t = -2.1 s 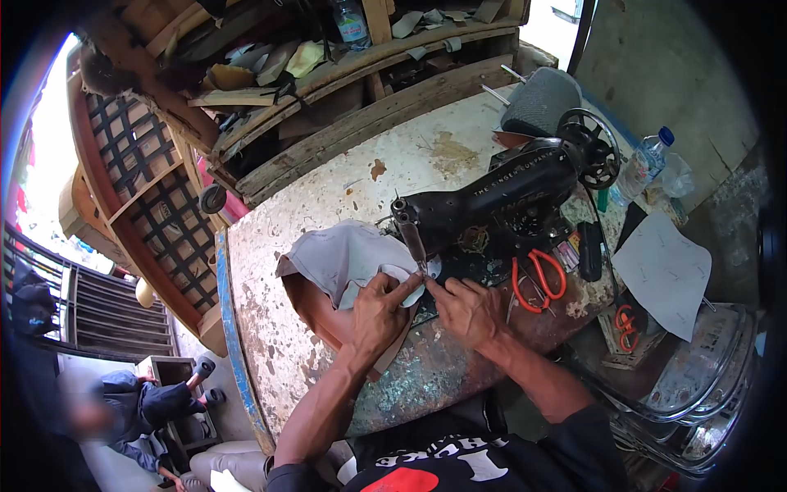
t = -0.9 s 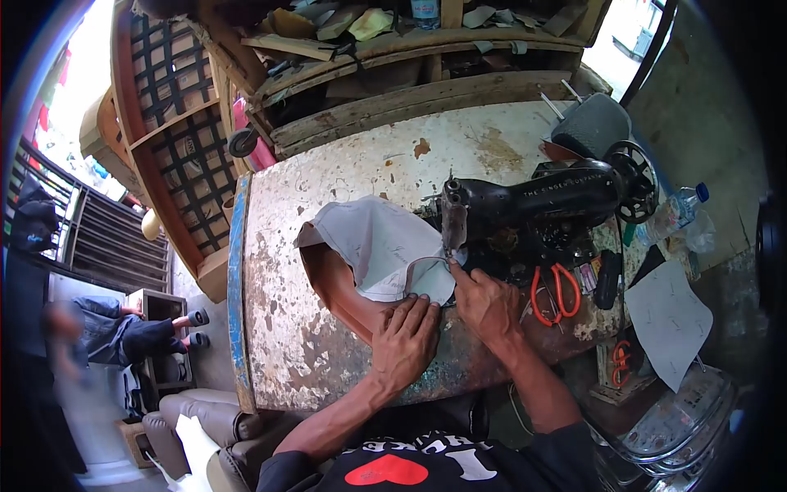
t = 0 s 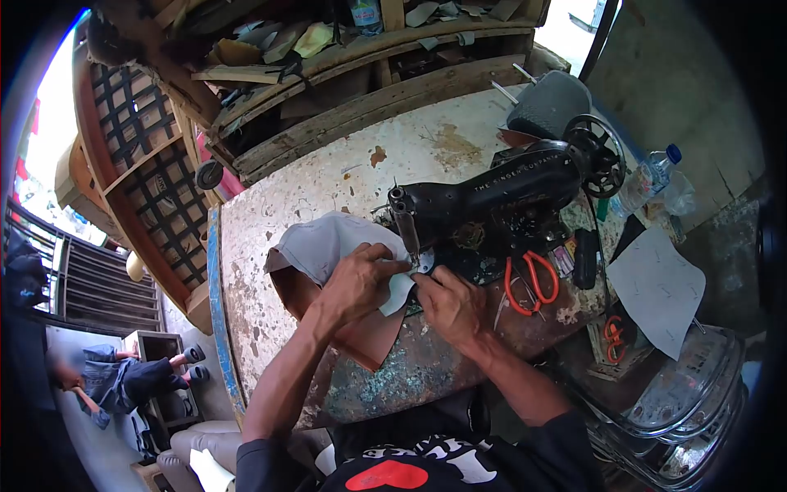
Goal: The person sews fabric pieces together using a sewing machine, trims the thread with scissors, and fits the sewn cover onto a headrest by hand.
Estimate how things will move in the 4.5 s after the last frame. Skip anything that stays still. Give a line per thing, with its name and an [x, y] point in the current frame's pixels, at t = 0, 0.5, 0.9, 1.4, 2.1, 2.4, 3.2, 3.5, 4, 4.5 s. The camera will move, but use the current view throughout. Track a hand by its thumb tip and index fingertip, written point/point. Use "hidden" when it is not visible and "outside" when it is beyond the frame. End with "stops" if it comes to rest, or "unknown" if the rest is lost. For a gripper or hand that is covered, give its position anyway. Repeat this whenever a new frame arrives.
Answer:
left hand: [378, 283]/[407, 267] [383, 282]/[406, 268] [384, 283]/[409, 270] [394, 279]/[409, 263] [383, 343]/[385, 327] [395, 308]/[381, 277] [386, 341]/[389, 336] [383, 341]/[391, 319] [390, 300]/[421, 278] [402, 306]/[415, 268]
right hand: [421, 290]/[415, 274] [406, 297]/[408, 288] [414, 296]/[412, 285] [424, 293]/[419, 282] [428, 288]/[419, 275] [424, 289]/[419, 275] [425, 288]/[423, 277] [425, 290]/[422, 281] [427, 297]/[422, 285] [429, 300]/[423, 279]

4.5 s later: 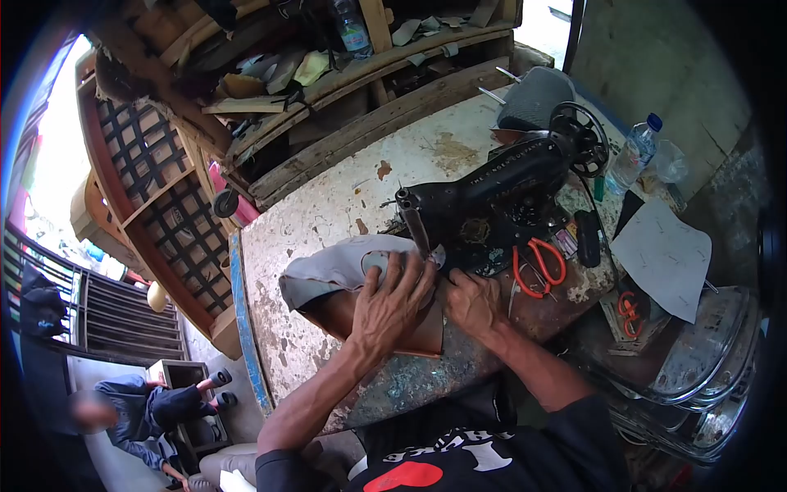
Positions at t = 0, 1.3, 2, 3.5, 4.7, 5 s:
left hand: [419, 302]/[427, 263] [425, 291]/[428, 268] [424, 300]/[428, 280] [431, 293]/[435, 276] [401, 297]/[396, 269] [411, 286]/[394, 259]
right hand: [444, 295]/[437, 276] [444, 283]/[442, 269] [440, 336]/[442, 317] [444, 323]/[444, 306] [433, 342]/[435, 314] [429, 341]/[433, 313]

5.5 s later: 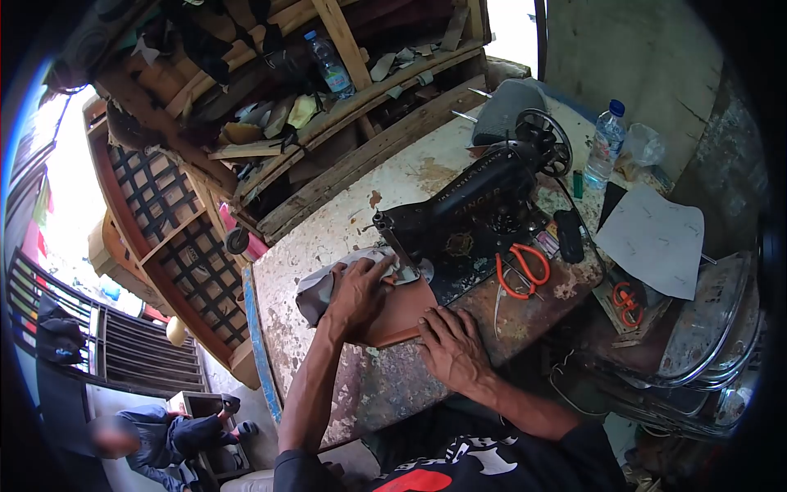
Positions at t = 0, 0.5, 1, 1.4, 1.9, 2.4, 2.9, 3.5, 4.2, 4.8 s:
grey and brown fabric headrest cover: [366, 295] [354, 295] [360, 309] [355, 302] [341, 302] [347, 299] [343, 304] [353, 301] [359, 302] [362, 308]
left hand: [385, 291]/[388, 261] [409, 320]/[400, 300] [415, 329]/[417, 316] [401, 331]/[408, 310] [398, 294]/[399, 283] [401, 284]/[397, 277] [390, 305]/[399, 286] [402, 326]/[386, 313] [412, 331]/[409, 319] [409, 338]/[420, 320]

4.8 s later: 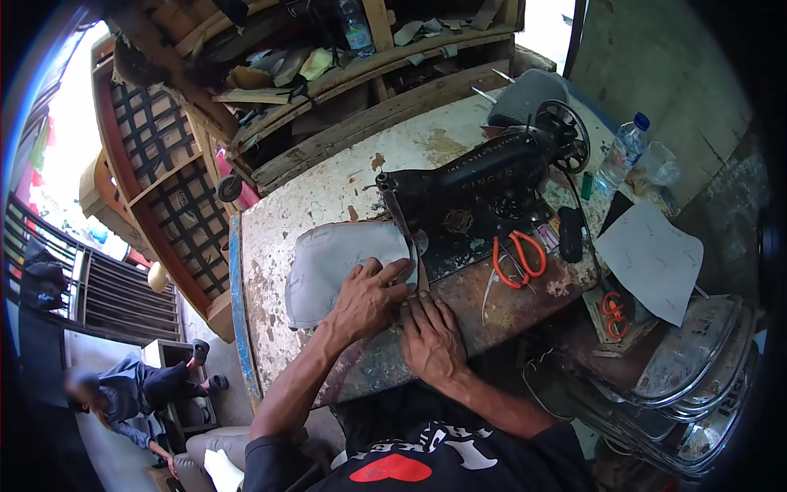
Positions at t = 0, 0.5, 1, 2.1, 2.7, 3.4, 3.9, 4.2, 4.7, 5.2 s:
left hand: [393, 310]/[407, 292] [396, 299]/[407, 286] [400, 295]/[414, 281] [413, 285]/[413, 277] [417, 280]/[412, 276] [422, 278]/[417, 272] [423, 274]/[414, 270] [421, 275]/[415, 269] [417, 269]/[414, 264] [416, 262]/[412, 258]
right hand: [406, 334]/[408, 306] [404, 330]/[408, 303] [405, 327]/[411, 301] [402, 330]/[410, 303] [405, 329]/[410, 310] [397, 326]/[402, 308] [399, 325]/[403, 308] [398, 325]/[402, 308] [394, 322]/[398, 308] [390, 314]/[395, 301]

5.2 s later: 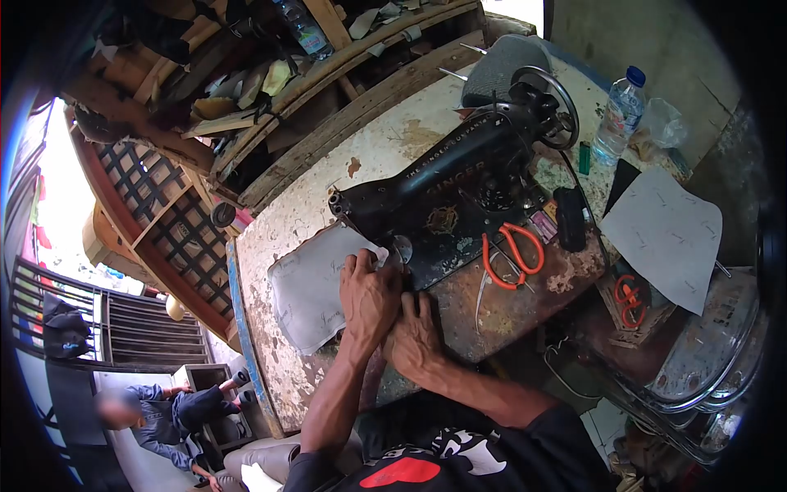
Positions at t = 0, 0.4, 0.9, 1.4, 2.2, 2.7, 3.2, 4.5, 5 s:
left hand: [398, 274]/[394, 270] [398, 274]/[395, 264] [399, 278]/[398, 272] [400, 284]/[404, 275] [393, 280]/[396, 268] [389, 278]/[396, 263] [390, 275]/[395, 263] [388, 271]/[386, 255] [388, 272]/[388, 260]
right hand: [383, 328]/[387, 313] [385, 331]/[389, 316] [382, 332]/[386, 317] [385, 333]/[386, 315] [373, 322]/[375, 295] [370, 318]/[374, 294] [369, 314]/[374, 292] [389, 197]/[385, 203] [397, 186]/[379, 182]

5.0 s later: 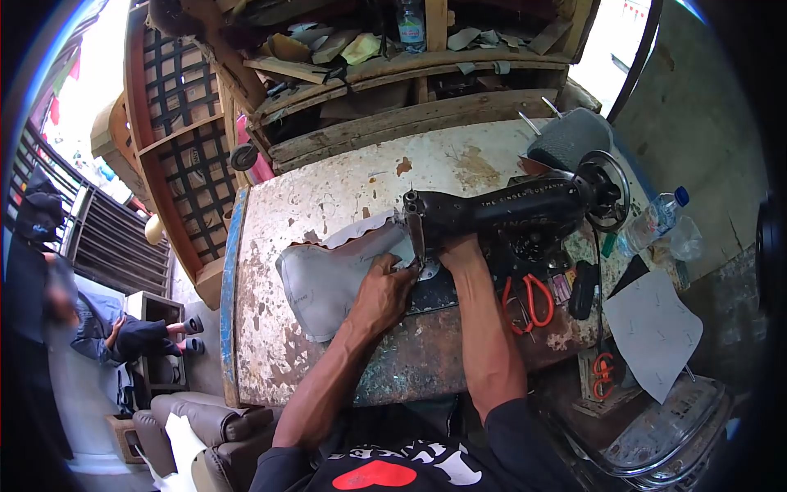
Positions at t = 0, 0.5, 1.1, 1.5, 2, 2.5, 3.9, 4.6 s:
grey and brown fabric headrest cover: [341, 273] [340, 275] [339, 274] [339, 275] [326, 266] [252, 272] [258, 288] [272, 320]
large orange-handled scissors: [529, 304] [529, 304] [529, 304] [529, 304] [529, 304] [521, 296] [349, 330] [409, 333]
left hand: [412, 280]/[416, 269] [411, 283]/[418, 270] [403, 277]/[412, 264] [408, 278]/[413, 266] [382, 266]/[385, 257] [300, 276]/[301, 264] [306, 279]/[311, 267] [231, 291]/[211, 268]
right hand: [450, 204]/[432, 193] [446, 205]/[433, 192] [447, 207]/[435, 208] [607, 142]/[612, 144] [621, 163]/[625, 171] [517, 316]/[526, 284] [337, 315]/[338, 325] [315, 317]/[325, 282]

